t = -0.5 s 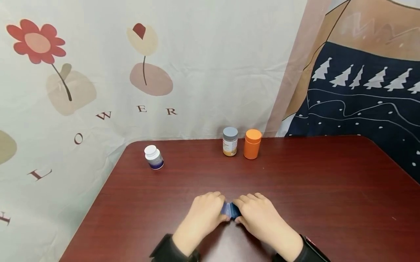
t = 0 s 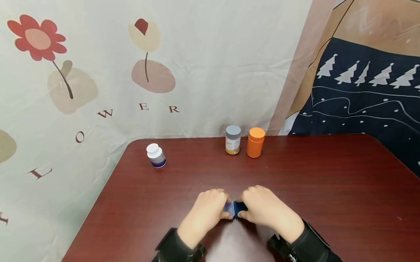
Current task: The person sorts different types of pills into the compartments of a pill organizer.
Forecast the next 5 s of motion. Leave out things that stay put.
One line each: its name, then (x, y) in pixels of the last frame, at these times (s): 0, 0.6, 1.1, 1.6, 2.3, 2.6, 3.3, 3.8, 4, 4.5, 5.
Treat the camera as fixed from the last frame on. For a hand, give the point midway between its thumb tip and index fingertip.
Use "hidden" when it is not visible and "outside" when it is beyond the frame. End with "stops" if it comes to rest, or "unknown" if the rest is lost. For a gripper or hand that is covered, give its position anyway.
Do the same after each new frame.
three-color pill organizer: (230, 210) (229, 209) (229, 208) (229, 200) (228, 187) (230, 182) (229, 178) stops
orange pill bottle: (255, 146) (255, 146) (255, 146) (253, 147) (252, 147) (252, 146) (253, 164) (237, 200) (235, 204) (233, 200) (233, 199)
orange bottle cap: (257, 133) (257, 133) (257, 133) (255, 134) (253, 133) (254, 133) (256, 151) (238, 194) (235, 197) (233, 191) (233, 190)
left hand: (232, 213) (233, 212) (230, 212) (230, 202) (229, 187) (232, 182) (234, 190) (243, 199) (242, 202) stops
right hand: (239, 215) (236, 190) (240, 165) (251, 131) (250, 133) (250, 133) (249, 151) (228, 196) (227, 200) (231, 196) (229, 193)

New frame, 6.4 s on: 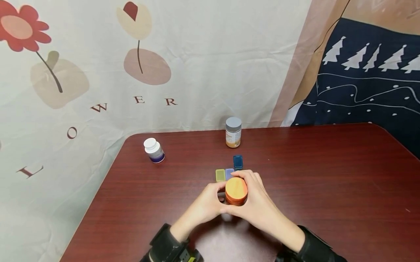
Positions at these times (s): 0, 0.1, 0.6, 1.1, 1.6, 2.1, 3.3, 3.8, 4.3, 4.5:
right hand: (226, 193) (227, 194) (230, 191) (234, 189) (241, 196) (226, 191) (241, 192) (231, 194) (230, 188) (232, 189)

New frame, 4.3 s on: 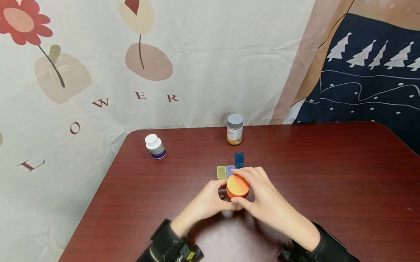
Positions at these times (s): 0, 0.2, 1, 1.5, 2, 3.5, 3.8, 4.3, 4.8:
orange pill bottle: (238, 195) (237, 195) (237, 195) (237, 195) (237, 195) (253, 160) (253, 162) (251, 166) (251, 167)
orange bottle cap: (238, 185) (238, 186) (277, 195) (283, 197) (284, 196) hidden hidden hidden hidden
left hand: (243, 197) (243, 198) (243, 198) (244, 197) (241, 194) (228, 175) stops
right hand: (231, 186) (233, 187) (274, 201) (287, 199) (273, 196) (254, 162) (255, 162) (255, 166) (255, 168)

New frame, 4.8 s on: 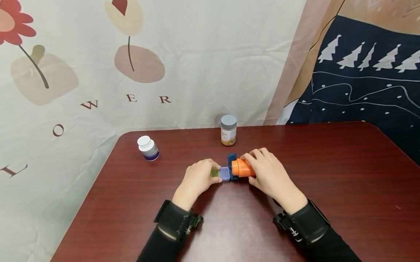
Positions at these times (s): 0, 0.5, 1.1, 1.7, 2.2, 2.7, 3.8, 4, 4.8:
orange pill bottle: (245, 168) (246, 168) (244, 170) (245, 170) (245, 170) (243, 169) (247, 169) (247, 169) (237, 185)
right hand: (248, 169) (248, 168) (246, 169) (248, 170) (247, 171) (247, 170) (250, 169) (250, 170) (234, 187)

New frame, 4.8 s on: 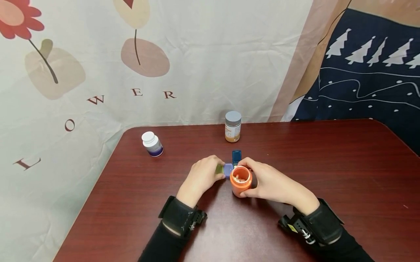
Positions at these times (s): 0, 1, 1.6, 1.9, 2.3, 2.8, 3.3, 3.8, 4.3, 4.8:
orange bottle cap: hidden (288, 192) (271, 174) (239, 166) (239, 179) stops
left hand: (226, 172) (244, 187) stops
right hand: (239, 184) (284, 194) (268, 176) (242, 176) (236, 185) (232, 179) (236, 175) (236, 179) (235, 180) (236, 184)

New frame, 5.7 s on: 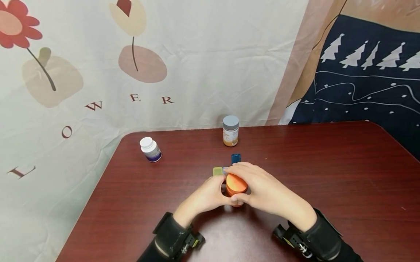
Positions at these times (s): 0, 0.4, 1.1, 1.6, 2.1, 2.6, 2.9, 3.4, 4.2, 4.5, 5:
orange pill bottle: (236, 190) (235, 190) (234, 190) (251, 188) (269, 145) (259, 128) (256, 130) stops
orange bottle cap: (237, 182) (236, 182) (235, 181) (254, 175) (274, 131) (261, 116) (258, 117) stops
left hand: (243, 193) (242, 192) (241, 194) (242, 193) (229, 173) (225, 172) (224, 173) stops
right hand: (230, 185) (230, 185) (234, 184) (248, 176) (268, 131) (258, 117) (255, 118) (257, 111) (240, 174) (242, 183) (242, 182)

